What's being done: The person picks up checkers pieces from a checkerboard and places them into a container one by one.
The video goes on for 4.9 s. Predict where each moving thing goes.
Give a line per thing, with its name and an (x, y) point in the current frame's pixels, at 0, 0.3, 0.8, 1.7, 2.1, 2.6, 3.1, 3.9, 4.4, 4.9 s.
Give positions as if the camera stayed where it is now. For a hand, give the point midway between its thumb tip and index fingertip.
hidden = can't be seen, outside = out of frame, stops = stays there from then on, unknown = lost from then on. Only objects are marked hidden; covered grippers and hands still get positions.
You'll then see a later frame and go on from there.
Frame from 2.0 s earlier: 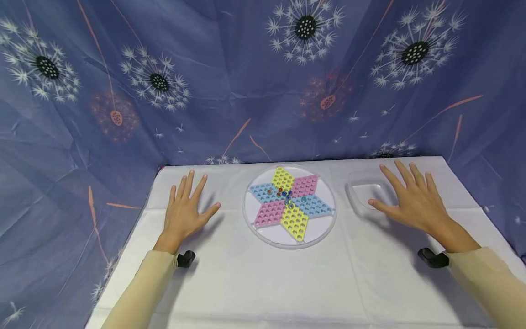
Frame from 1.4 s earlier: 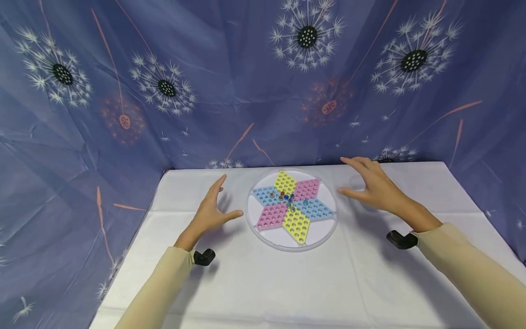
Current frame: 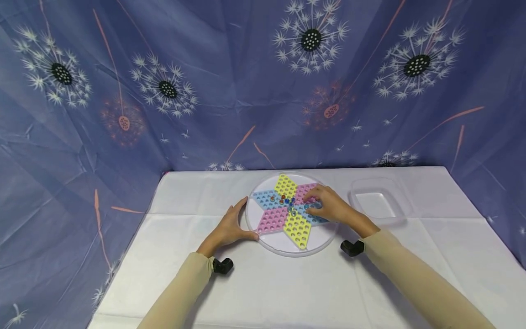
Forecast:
light blue marble: (306, 207) (306, 207) (307, 206) (306, 198) (306, 183) (306, 178) (316, 176) (358, 180) (361, 190) (361, 199)
right hand: (311, 207) (311, 208) (312, 209) (311, 200) (311, 186) (312, 180) (323, 178) (364, 182) (367, 191) (366, 202)

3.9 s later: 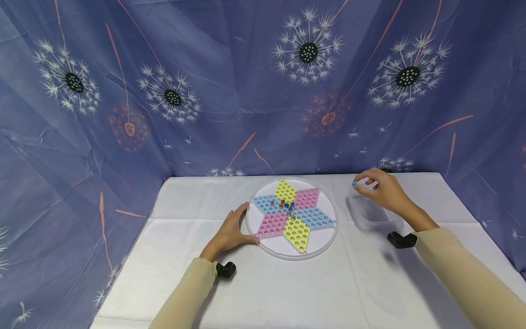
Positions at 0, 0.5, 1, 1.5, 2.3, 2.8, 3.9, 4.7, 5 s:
light blue marble: (354, 184) (357, 193) (358, 203) (358, 207) stops
right hand: (360, 186) (363, 194) (363, 206) (363, 210) (363, 206) (361, 190) (320, 182) (297, 200) (296, 204)

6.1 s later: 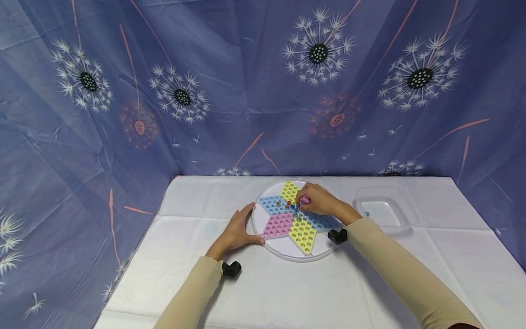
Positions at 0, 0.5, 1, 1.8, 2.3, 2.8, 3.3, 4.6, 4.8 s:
dark blue marble: (298, 207) (298, 205) (298, 191) (301, 182) (305, 182) (328, 181) (358, 183) (364, 201) (363, 202)
right hand: (303, 208) (303, 206) (303, 192) (305, 185) (311, 185) (334, 184) (364, 187) (368, 205) (368, 206)

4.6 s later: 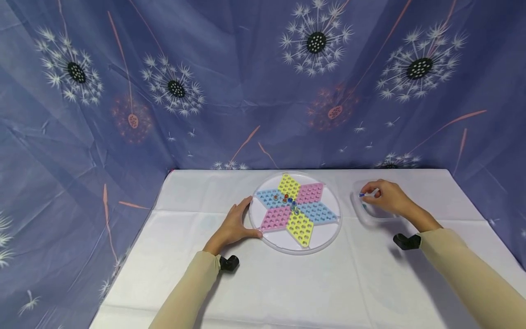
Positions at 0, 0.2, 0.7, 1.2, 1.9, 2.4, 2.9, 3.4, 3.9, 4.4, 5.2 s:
right hand: (366, 198) (365, 199) (365, 200) (365, 199) (365, 194) (362, 187) (350, 179) (335, 178) (318, 185) (304, 199) (302, 213)

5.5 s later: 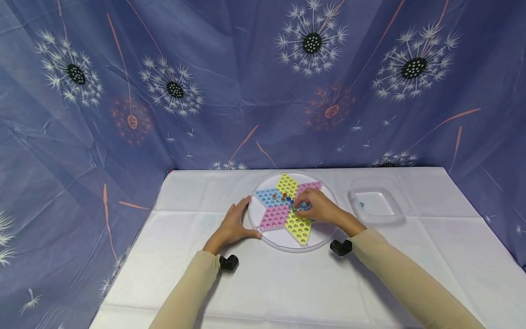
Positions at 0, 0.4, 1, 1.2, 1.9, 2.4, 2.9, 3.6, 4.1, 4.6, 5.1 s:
green glass marble: (295, 209) (295, 209) (295, 209) (295, 208) (296, 204) (297, 192) (293, 182) (293, 182) (300, 181) (319, 179) (341, 179)
right hand: (301, 212) (301, 212) (301, 212) (301, 213) (303, 206) (303, 193) (298, 185) (298, 185) (307, 184) (326, 181) (347, 181)

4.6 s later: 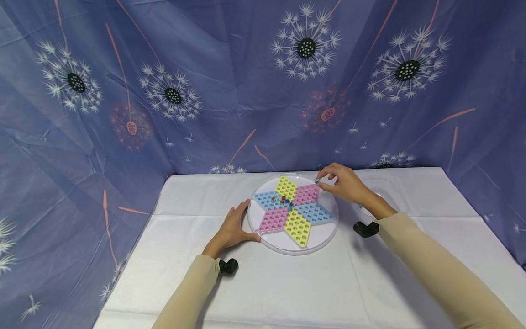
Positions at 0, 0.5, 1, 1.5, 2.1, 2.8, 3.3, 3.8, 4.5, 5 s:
green glass marble: (316, 181) (338, 181) (358, 181) (361, 185) (359, 195) hidden hidden hidden hidden hidden
right hand: (323, 183) (345, 182) (364, 183) (368, 187) (365, 197) (363, 198) (364, 198) (363, 194) (343, 184) (331, 180)

